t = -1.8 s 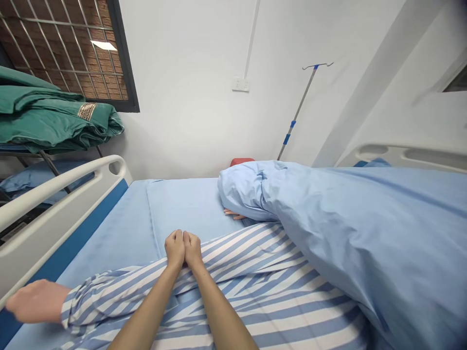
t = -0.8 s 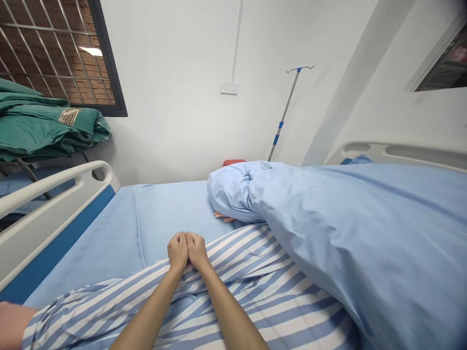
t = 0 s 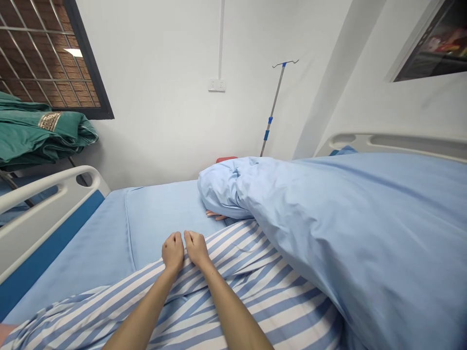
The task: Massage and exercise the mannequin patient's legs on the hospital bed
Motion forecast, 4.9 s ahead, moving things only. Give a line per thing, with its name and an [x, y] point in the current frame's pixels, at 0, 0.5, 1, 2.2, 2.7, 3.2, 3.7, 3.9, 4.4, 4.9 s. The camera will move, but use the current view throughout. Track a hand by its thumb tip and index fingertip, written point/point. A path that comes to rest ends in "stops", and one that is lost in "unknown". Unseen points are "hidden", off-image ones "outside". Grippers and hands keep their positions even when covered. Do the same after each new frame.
left hand: [179, 233]/[184, 242] [188, 231]/[193, 240] [200, 225]/[203, 235] [219, 218]/[223, 226] [231, 210]/[237, 216] [235, 214]/[239, 220] [108, 253]/[110, 267] [80, 279]/[79, 297] [82, 287]/[88, 294] [72, 285]/[82, 291]
right hand: [186, 230]/[184, 244] [191, 226]/[189, 238] [206, 220]/[202, 233] [221, 213]/[216, 218] [240, 205]/[239, 216] [240, 208]/[237, 215] [236, 210]/[233, 217] [234, 211]/[233, 219] unknown

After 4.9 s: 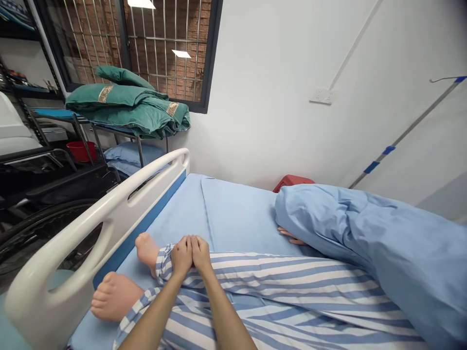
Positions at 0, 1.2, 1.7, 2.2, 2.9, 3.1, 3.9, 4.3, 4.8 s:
left hand: [189, 238]/[191, 245] [209, 235]/[211, 245] [216, 237]/[217, 248] [222, 239]/[223, 249] [242, 240]/[241, 252] [249, 238]/[249, 249] [269, 243]/[271, 255] [286, 242]/[287, 254] [311, 238]/[313, 249]
right hand: [193, 237]/[192, 249] [215, 233]/[212, 246] [224, 236]/[223, 248] [235, 237]/[234, 250] [252, 239]/[249, 251] [254, 239]/[249, 249] [282, 236]/[280, 249] [297, 240]/[292, 252] [325, 244]/[318, 256]

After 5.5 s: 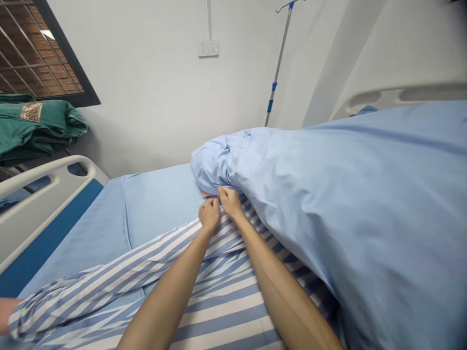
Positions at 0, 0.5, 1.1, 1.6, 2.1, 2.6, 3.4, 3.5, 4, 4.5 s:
left hand: [214, 200]/[219, 206] [177, 212]/[176, 223] [85, 262]/[87, 273] [86, 264]/[93, 270] [85, 250]/[91, 259] [96, 253]/[100, 263] [123, 242]/[126, 251] [123, 240]/[125, 250] [144, 232]/[151, 238] [151, 224]/[155, 233]
right hand: [220, 188]/[218, 199] [224, 189]/[223, 199] [218, 193]/[219, 202] [76, 255]/[80, 268] [90, 247]/[90, 261] [108, 242]/[113, 256] [133, 228]/[138, 240] [137, 228]/[141, 240] [144, 218]/[148, 232] [166, 213]/[173, 224]

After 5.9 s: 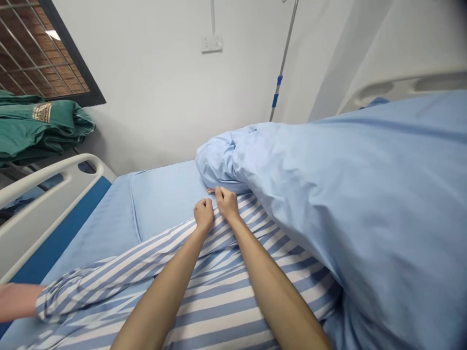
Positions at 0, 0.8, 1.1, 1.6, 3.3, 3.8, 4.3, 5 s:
left hand: [208, 201]/[210, 210] [220, 195]/[225, 201] [203, 214]/[206, 227] [49, 339]/outside outside unknown
right hand: [216, 188]/[212, 197] [234, 186]/[230, 194] [235, 188]/[231, 195] [212, 220]/[215, 228] outside [46, 349]/outside [46, 349]/outside [43, 342]/outside

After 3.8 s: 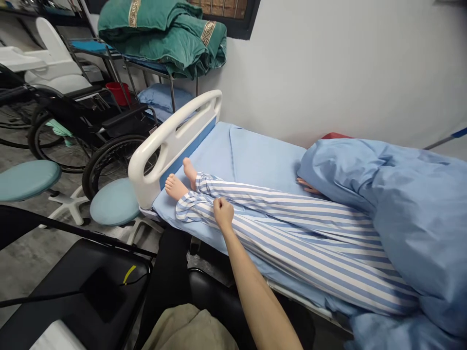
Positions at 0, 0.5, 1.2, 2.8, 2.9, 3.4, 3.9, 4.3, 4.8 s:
right hand: [219, 199]/[218, 208] [218, 200]/[217, 209] [220, 196]/[216, 204] [235, 195]/[227, 200] [235, 196]/[227, 200] [248, 193]/[241, 202] [253, 203]/[243, 208] [260, 202]/[250, 209] [265, 209]/[254, 213]

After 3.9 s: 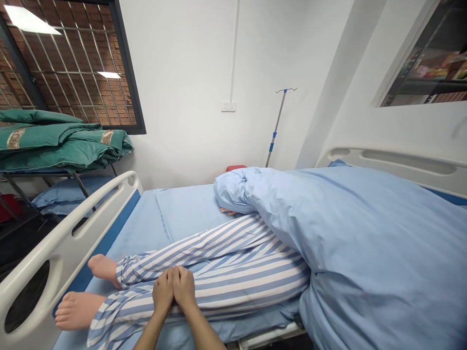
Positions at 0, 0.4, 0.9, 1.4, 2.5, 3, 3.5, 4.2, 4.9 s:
left hand: [172, 271]/[176, 273] [177, 270]/[181, 275] [181, 270]/[184, 276] [192, 266]/[194, 275] [201, 267]/[205, 273] [205, 266]/[207, 275] [219, 265]/[222, 269] [219, 258]/[222, 270] [220, 260]/[222, 271]
right hand: [178, 266]/[173, 278] [184, 261]/[179, 274] [189, 266]/[184, 276] [198, 259]/[192, 272] [208, 257]/[203, 270] [214, 263]/[212, 271] [225, 255]/[222, 267] [230, 259]/[225, 270] [231, 257]/[226, 266]

